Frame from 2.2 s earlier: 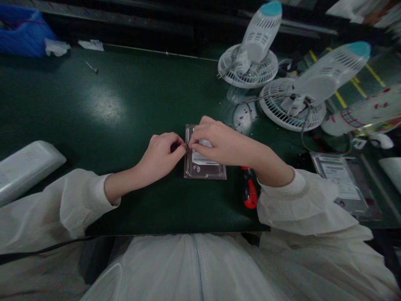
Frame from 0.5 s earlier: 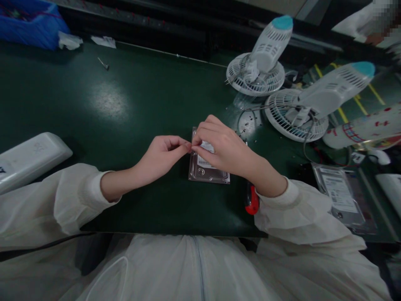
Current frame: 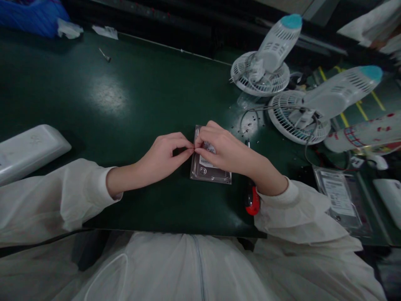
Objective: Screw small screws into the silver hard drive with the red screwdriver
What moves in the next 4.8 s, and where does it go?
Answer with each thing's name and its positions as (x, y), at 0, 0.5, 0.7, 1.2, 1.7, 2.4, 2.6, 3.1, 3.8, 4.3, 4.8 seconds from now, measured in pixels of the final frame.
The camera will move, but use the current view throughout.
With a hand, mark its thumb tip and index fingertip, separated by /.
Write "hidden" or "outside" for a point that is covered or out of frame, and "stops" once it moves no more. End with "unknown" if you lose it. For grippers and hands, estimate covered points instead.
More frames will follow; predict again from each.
red and black screwdriver: (251, 191) (251, 191) (251, 191) (251, 191) (251, 191) (251, 191) (251, 191) (251, 191) (252, 188) (267, 158) (323, 43)
right hand: (196, 150)/(198, 151) (197, 151)/(199, 153) (196, 151)/(197, 153) (197, 148)/(198, 152) (197, 147)/(198, 152) (196, 147)/(197, 153) (195, 148)/(197, 152) (196, 146)/(198, 149) (242, 192)/(254, 187) unknown

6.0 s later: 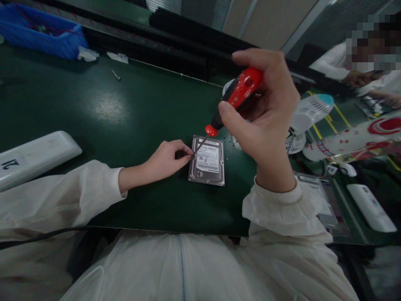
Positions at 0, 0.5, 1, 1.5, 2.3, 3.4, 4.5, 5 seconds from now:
red and black screwdriver: (228, 100) (231, 105) (231, 108) (238, 108) (240, 109) (250, 106) (250, 106) (246, 108)
right hand: (222, 107)/(227, 59) (223, 103)/(228, 62) (243, 105)/(234, 46) (240, 97)/(237, 47) (245, 92)/(233, 57) (256, 103)/(243, 54) (261, 101)/(241, 53) (260, 95)/(243, 53)

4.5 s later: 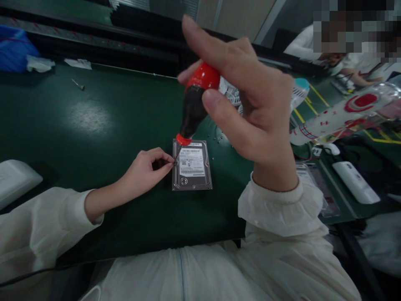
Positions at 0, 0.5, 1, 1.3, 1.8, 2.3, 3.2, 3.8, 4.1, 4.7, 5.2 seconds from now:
red and black screwdriver: (194, 108) (199, 109) (199, 106) (200, 105) (207, 109) (211, 110) (212, 111) (215, 112) (213, 116) (205, 113) (206, 111)
right hand: (215, 99)/(179, 41) (214, 91)/(188, 42) (213, 95)/(191, 40) (197, 95)/(182, 46) (199, 103)/(203, 79) (212, 118)/(197, 71) (220, 112)/(197, 78) (203, 97)/(194, 77) (231, 106)/(193, 91) (209, 107)/(191, 93) (213, 107)/(188, 86)

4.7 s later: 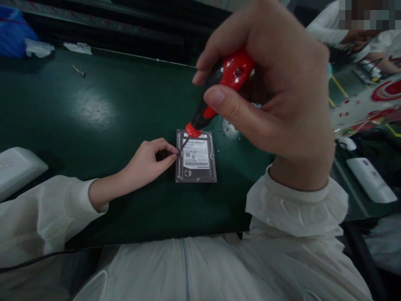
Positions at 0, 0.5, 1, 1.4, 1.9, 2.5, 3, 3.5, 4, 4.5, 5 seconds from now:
red and black screwdriver: (215, 95) (215, 94) (218, 96) (221, 99) (229, 106) (225, 100) (223, 98) (225, 98) (220, 93) stops
right hand: (222, 85)/(199, 72) (225, 85)/(196, 65) (239, 84)/(212, 63) (245, 64)/(207, 66) (237, 57)/(240, 93) (231, 64)/(210, 55) (239, 85)/(204, 63) (229, 73)/(209, 71) (244, 55)/(205, 63) (234, 76)/(206, 65) (239, 69)/(203, 60)

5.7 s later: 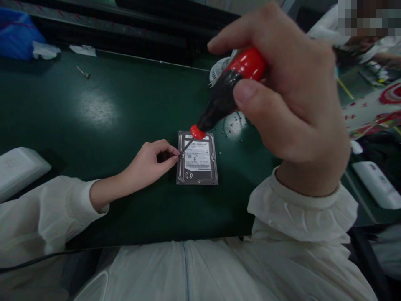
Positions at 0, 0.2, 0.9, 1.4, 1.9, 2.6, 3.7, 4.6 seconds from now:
right hand: (243, 80)/(207, 66) (230, 81)/(210, 67) (246, 55)/(210, 66) (242, 77)/(205, 54) (234, 73)/(212, 65) (233, 69)/(209, 64) unknown

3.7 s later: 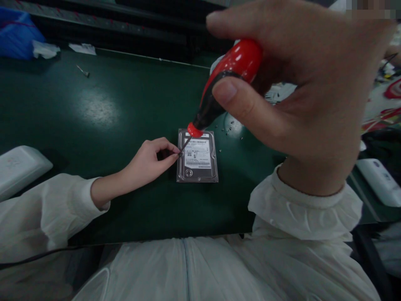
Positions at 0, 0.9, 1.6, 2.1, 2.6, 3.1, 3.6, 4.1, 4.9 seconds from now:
red and black screwdriver: (219, 91) (218, 89) (215, 90) (213, 88) (212, 86) (213, 88) (210, 87) (213, 89) (215, 87)

